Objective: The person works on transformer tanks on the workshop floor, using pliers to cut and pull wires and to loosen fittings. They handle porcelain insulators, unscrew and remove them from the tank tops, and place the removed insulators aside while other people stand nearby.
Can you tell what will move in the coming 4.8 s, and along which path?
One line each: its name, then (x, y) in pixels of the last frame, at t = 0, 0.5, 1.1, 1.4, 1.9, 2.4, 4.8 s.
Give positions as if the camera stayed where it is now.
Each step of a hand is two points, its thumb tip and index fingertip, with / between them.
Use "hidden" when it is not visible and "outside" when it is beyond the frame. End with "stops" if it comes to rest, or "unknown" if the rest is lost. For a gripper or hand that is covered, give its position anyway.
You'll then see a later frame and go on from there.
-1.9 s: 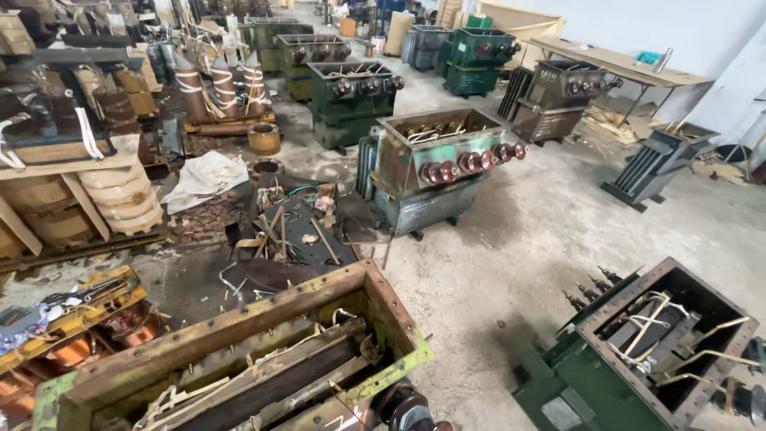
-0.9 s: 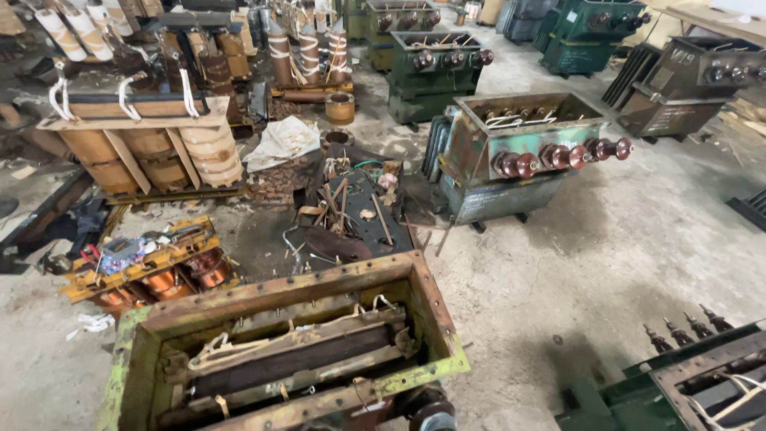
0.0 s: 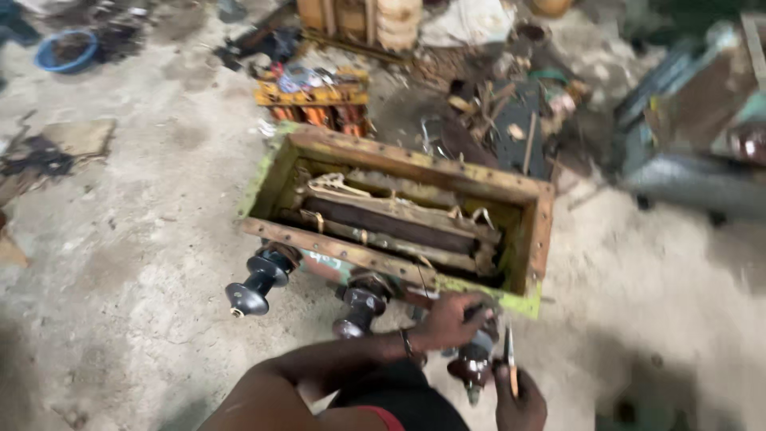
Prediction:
orange-handled needle-nose pliers: (511, 363) (491, 339) (489, 342) (490, 340) (484, 330) (476, 325) hidden
thin lead wire with looped end: hidden (484, 299) (494, 301) (494, 300) (490, 289) (482, 284) hidden
left hand: (491, 315)/(496, 309) (477, 300)/(486, 299) (485, 302)/(495, 299) (485, 301)/(492, 300) (480, 290)/(488, 290) (475, 283)/(480, 285) unknown
right hand: (500, 360)/(503, 358) (483, 345)/(488, 342) (480, 345)/(487, 349) (478, 343)/(483, 345) (474, 334)/(477, 342) (476, 335)/(456, 346) unknown

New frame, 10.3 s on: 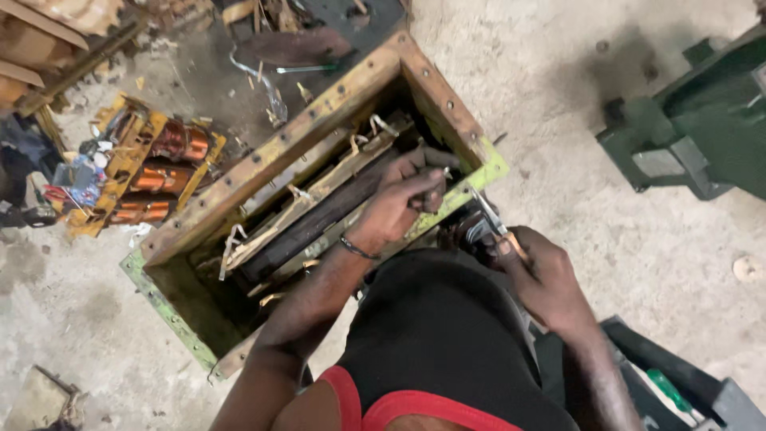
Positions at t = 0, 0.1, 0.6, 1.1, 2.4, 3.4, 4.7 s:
orange-handled needle-nose pliers: (499, 227) (492, 232) (459, 230) (461, 235) (541, 264) (633, 301) (696, 305)
metal bushing terminal rod: hidden hidden hidden hidden hidden (583, 281) (520, 269)
thin lead wire with looped end: (446, 171) (440, 167) (433, 181) (433, 189) hidden hidden hidden
left hand: (438, 176)/(451, 168) (429, 172)/(446, 162) (426, 179)/(434, 176) (425, 188)/(434, 180) (417, 172)/(423, 171) (528, 264)/(494, 236) (536, 299)/(542, 296)
right hand: (498, 246)/(495, 250) (499, 249)/(485, 255) (484, 228)/(465, 258) (487, 234)/(472, 266) (546, 272)/(536, 287) (638, 306)/(618, 307) (675, 311)/(671, 306)

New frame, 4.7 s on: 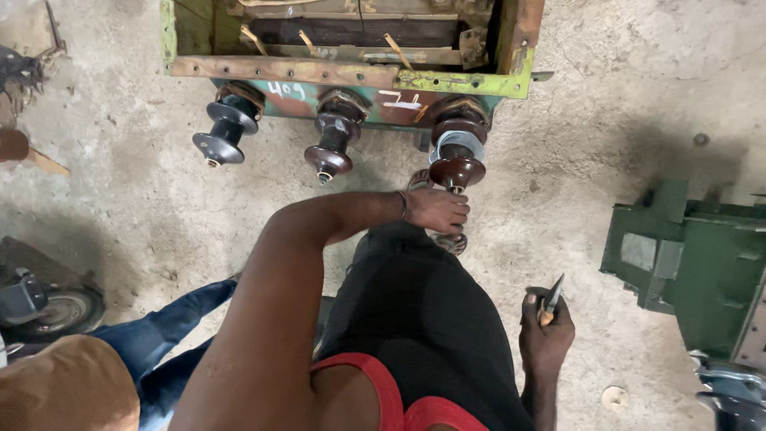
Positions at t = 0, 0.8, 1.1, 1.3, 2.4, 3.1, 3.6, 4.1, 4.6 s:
orange-handled needle-nose pliers: (549, 305) (528, 258) (526, 249) (527, 230) (498, 240) (493, 205) (476, 158) (471, 119) (448, 111)
metal bushing terminal rod: (456, 192) (484, 247) (479, 239) (471, 220) (471, 216) (465, 188) (431, 144) (403, 143) (400, 182)
left hand: (445, 222)/(452, 223) (481, 249)/(483, 234) (463, 241)/(466, 232) (457, 229)/(465, 214) (460, 221)/(457, 215) (444, 203)/(448, 189) (417, 158)/(415, 136) (403, 148)/(393, 147) (411, 181)/(390, 179)
right hand: (531, 297)/(532, 295) (500, 255)/(504, 252) (494, 247)/(498, 244) (504, 238)/(501, 223) (491, 245)/(488, 236) (489, 214)/(488, 205) (466, 162)/(467, 157) (462, 131)/(456, 123) (435, 133)/(432, 132)

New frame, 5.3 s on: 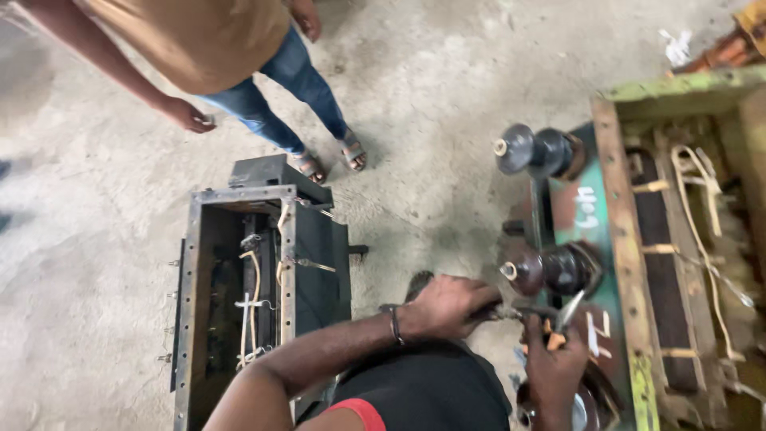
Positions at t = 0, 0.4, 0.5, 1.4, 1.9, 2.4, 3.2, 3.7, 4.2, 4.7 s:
orange-handled needle-nose pliers: (561, 324) (581, 298) (614, 303) (659, 339) (604, 289) (598, 247) (665, 185) (633, 200) (585, 205) (594, 246)
metal bushing terminal rod: (500, 312) (503, 257) (513, 236) (733, 185) (636, 134) (630, 111) (633, 137) (618, 137) (564, 159) (571, 194)
small metal nut: hidden hidden hidden hidden hidden hidden (635, 158) (605, 177) (568, 181) (576, 221)
left hand: (490, 319)/(495, 300) (495, 272)/(507, 245) (511, 257)/(515, 228) (710, 183)/outside (629, 162)/(642, 161) (623, 132)/(642, 130) (602, 141)/(633, 118) (594, 133)/(617, 119) (548, 155)/(561, 144) (557, 189)/(576, 174)
right hand: (533, 319)/(535, 323) (556, 292)/(553, 290) (587, 286)/(578, 288) (640, 318)/(646, 314) (592, 267)/(596, 268) (589, 227)/(593, 232) (638, 162)/(648, 166) (597, 178)/(613, 179) (567, 185)/(582, 183) (575, 224)/(590, 223)

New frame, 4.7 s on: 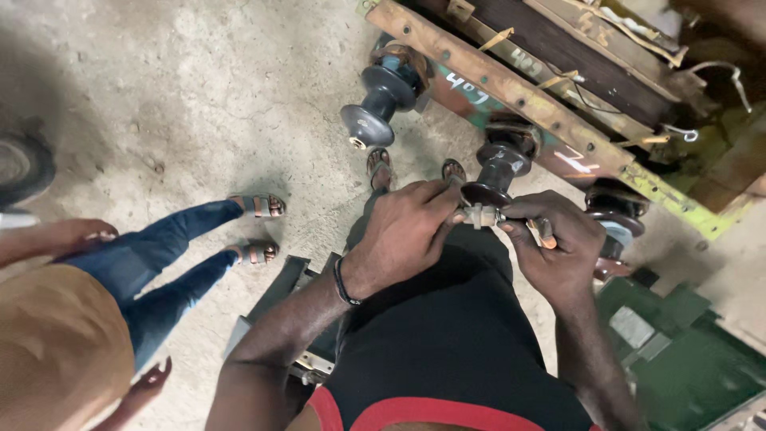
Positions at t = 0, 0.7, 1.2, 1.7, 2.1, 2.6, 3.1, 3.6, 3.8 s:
orange-handled needle-nose pliers: (541, 230) (506, 225) (480, 232) (456, 239) (437, 244) (473, 207) (505, 178) (709, 48) outside
metal bushing terminal rod: (476, 215) (458, 259) (383, 298) (401, 287) (432, 283) (426, 266) (433, 258) (495, 122) (516, 76)
small metal nut: (502, 217) hidden hidden hidden (432, 268) (459, 235) (485, 211) (630, 87) (610, 35)
left hand: (459, 219)/(459, 191) (453, 263)/(438, 257) (390, 302)/(382, 299) (411, 294)/(400, 291) (433, 296)/(417, 294) (463, 256)/(444, 248) (463, 241)/(437, 247) (523, 121)/(502, 106) (546, 77)/(526, 58)
right hand: (503, 218)/(514, 209) (480, 235)/(474, 231) unknown

